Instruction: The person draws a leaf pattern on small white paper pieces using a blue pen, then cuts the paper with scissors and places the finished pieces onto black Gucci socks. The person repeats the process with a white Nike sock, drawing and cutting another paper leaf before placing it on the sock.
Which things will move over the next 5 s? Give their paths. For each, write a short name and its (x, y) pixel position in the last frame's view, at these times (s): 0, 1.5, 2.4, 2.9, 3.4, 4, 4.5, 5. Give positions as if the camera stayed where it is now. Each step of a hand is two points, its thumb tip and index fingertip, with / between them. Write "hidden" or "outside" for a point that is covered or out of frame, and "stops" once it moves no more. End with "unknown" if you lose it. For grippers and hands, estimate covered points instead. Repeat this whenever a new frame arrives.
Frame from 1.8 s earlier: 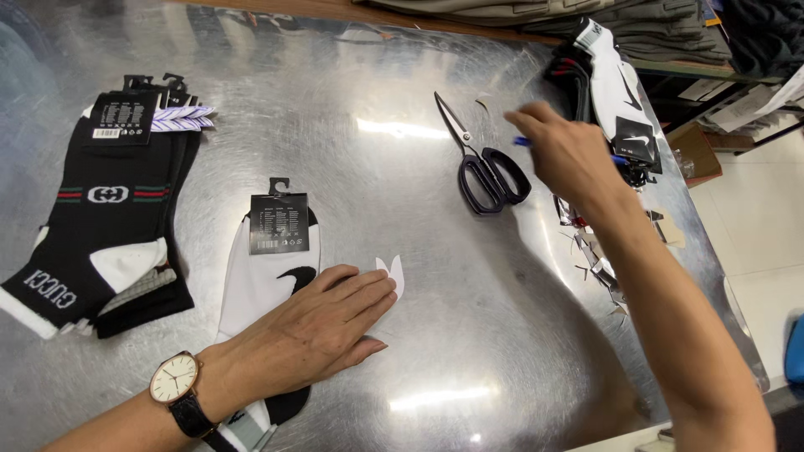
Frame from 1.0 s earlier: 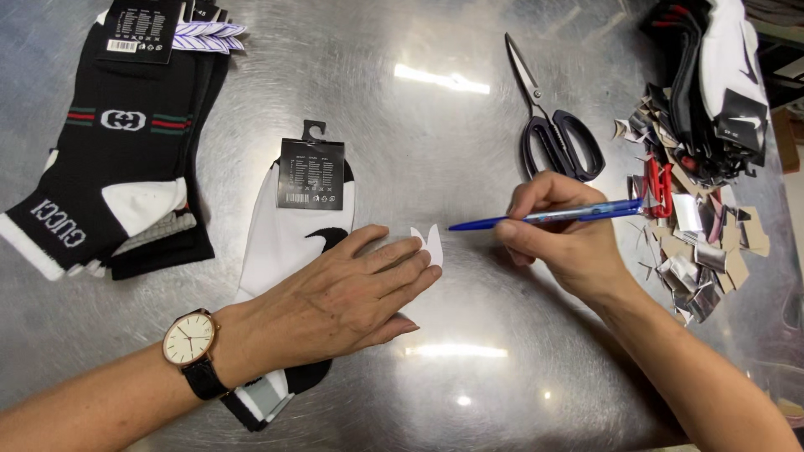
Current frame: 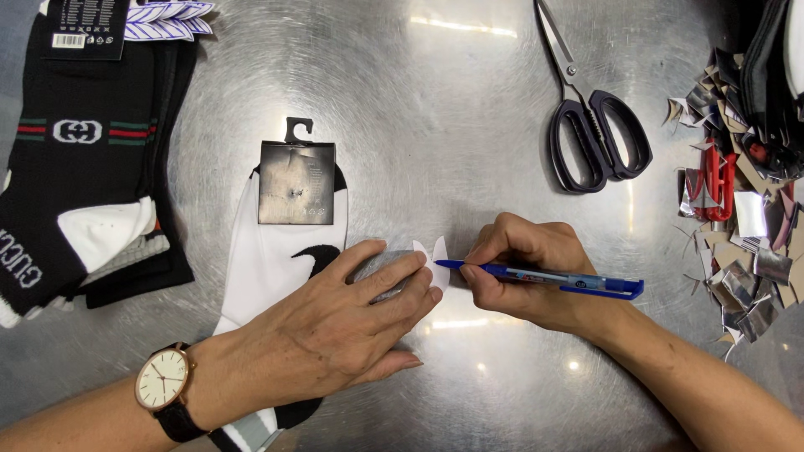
blue ballpoint pen: (540, 276) (553, 268) (549, 280) (555, 293) (554, 308) (550, 307) (541, 288) (546, 303)
left hand: (416, 376)/(433, 298) (413, 378)/(433, 302) (411, 379)/(429, 301) (413, 373)/(425, 305) (414, 374)/(393, 333) stops
right hand: (461, 277)/(482, 269) (475, 253)/(495, 252) (471, 268)/(492, 268) (470, 277)/(499, 279) (467, 297)/(495, 296) (464, 305)/(487, 303) (461, 281)/(481, 275) (467, 312)/(492, 307)

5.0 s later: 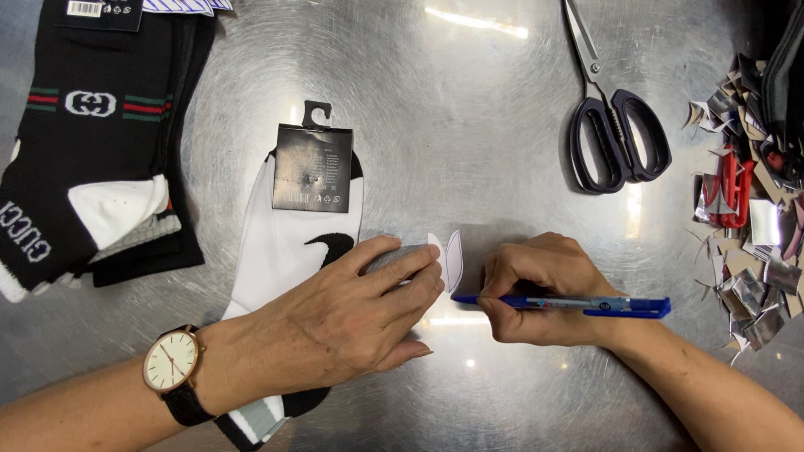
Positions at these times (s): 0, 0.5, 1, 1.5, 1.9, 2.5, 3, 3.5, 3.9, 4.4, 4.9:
blue ballpoint pen: (560, 303) (569, 275) (561, 277) (559, 267) (557, 263) (559, 262) (552, 263) (544, 278) (543, 288) (542, 289) (548, 293)
left hand: (425, 366)/(406, 328) (422, 365)/(432, 305) (423, 366)/(433, 305) (423, 366)/(432, 305) (423, 367)/(430, 308) (425, 364)/(432, 307) (422, 364)/(428, 309) (422, 363)/(430, 305) (421, 362)/(432, 301) (411, 346)/(425, 294) (406, 339)/(427, 292)
right hand: (479, 308)/(504, 304) (489, 273)/(509, 273) (481, 276)/(504, 272) (478, 264)/(503, 262) (482, 253)/(501, 254) (485, 245)/(501, 246) (479, 247)/(495, 248) (469, 270)/(486, 268) (464, 284)/(484, 278) (464, 297)/(488, 289) (475, 311)/(500, 303)

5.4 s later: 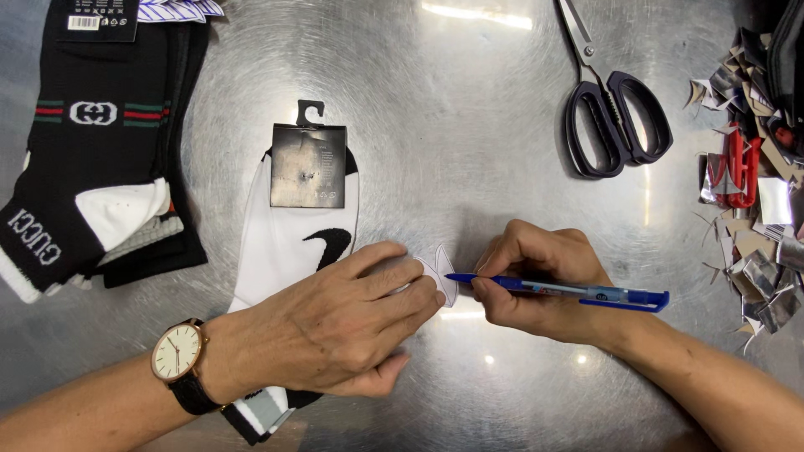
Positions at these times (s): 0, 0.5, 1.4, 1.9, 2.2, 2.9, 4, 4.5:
left hand: (403, 359)/(430, 306) (404, 370)/(438, 308) (402, 371)/(438, 307) (410, 363)/(439, 292) stops
right hand: (475, 291)/(496, 282) (469, 297)/(492, 288) (469, 283)/(494, 278) (475, 287)/(499, 283) (469, 290)/(493, 285) (473, 268)/(495, 265) (474, 287)/(498, 283) (476, 279)/(500, 273)

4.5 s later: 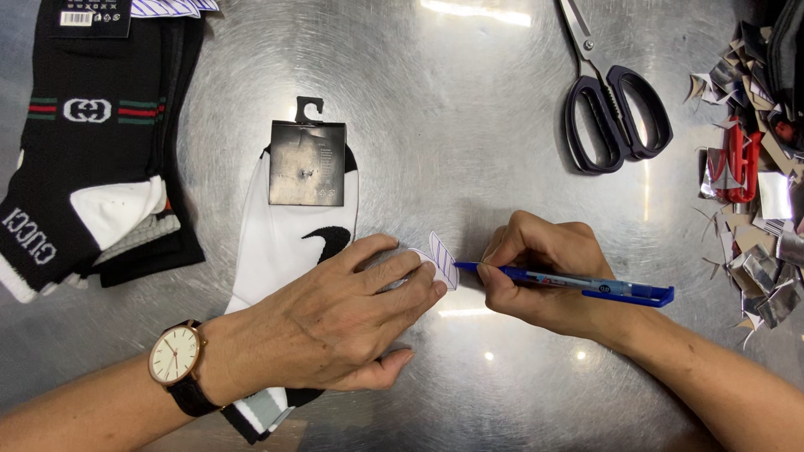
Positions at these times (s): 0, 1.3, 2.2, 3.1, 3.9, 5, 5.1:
blue ballpoint pen: (563, 281) (558, 268) (560, 264) (554, 277) (553, 272) (546, 286) (545, 283)
small white paper leaf: (440, 262) (454, 274) stops
left hand: (407, 358)/(438, 290) (408, 377)/(434, 299) (408, 380)/(428, 303) (408, 381)/(405, 316) (407, 382)/(402, 320) stops
right hand: (478, 275)/(502, 269) (480, 284)/(497, 280) (483, 272)/(498, 268) (475, 291)/(497, 283) (473, 277)/(494, 272) (467, 301)/(489, 294) (463, 293)/(486, 288)

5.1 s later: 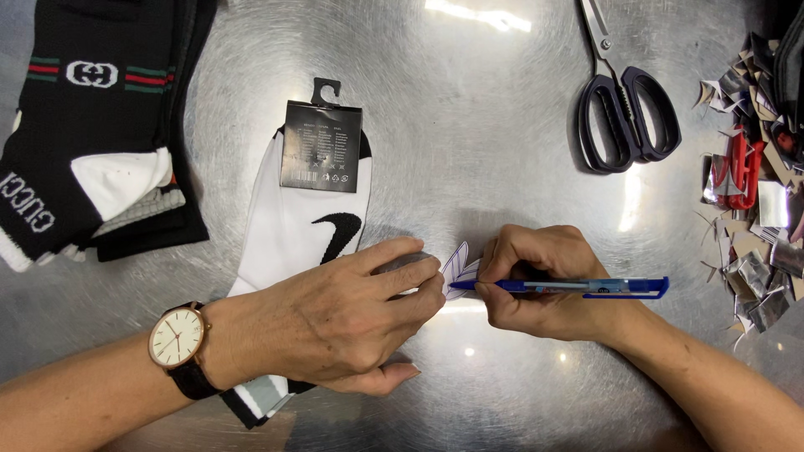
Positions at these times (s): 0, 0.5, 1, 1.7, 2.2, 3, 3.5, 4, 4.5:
blue ballpoint pen: (559, 286) (557, 284) (588, 275) (568, 272) (574, 280) (571, 282) (582, 277) (569, 286) (565, 279)
left hand: (412, 379)/(406, 316) (412, 378)/(397, 320) (411, 376)/(410, 315) (413, 372)/(423, 308) (413, 372)/(420, 308) (409, 374)/(420, 308) (406, 403)/(439, 308) (397, 396)/(432, 318) (390, 391)/(419, 317)
right hand: (474, 292)/(498, 288) (478, 282)/(497, 277) (503, 276)/(521, 274) (485, 270)/(507, 265) (487, 281)/(508, 277) (490, 285)/(509, 282) (498, 268)/(520, 268) (481, 285)/(508, 277) (482, 274)/(506, 267)

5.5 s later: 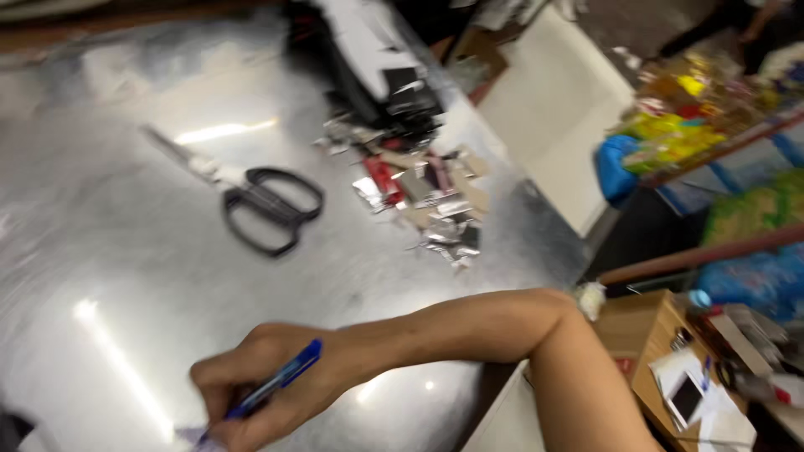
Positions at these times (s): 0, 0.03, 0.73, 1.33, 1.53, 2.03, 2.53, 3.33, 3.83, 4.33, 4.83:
blue ballpoint pen: (261, 394) (262, 391) (322, 302) (308, 337) (304, 334) (306, 339) (299, 307) (299, 352) (307, 343) stops
small white paper leaf: (192, 438) (194, 435) (229, 379) (211, 398) (209, 402) (207, 404) (206, 401) (229, 405) stops
left hand: (295, 438)/(308, 362) (310, 426)/(322, 348) outside/(228, 445) outside outside outside outside outside stops
right hand: (231, 433)/(245, 413) (227, 444)/(244, 425) (277, 345)/(284, 338) (260, 380)/(267, 364) (255, 373)/(262, 359) (259, 375)/(266, 363) (257, 350)/(266, 338) (255, 407)/(262, 386) (262, 391)/(271, 373) (259, 392)/(268, 374) (260, 386)/(267, 370)

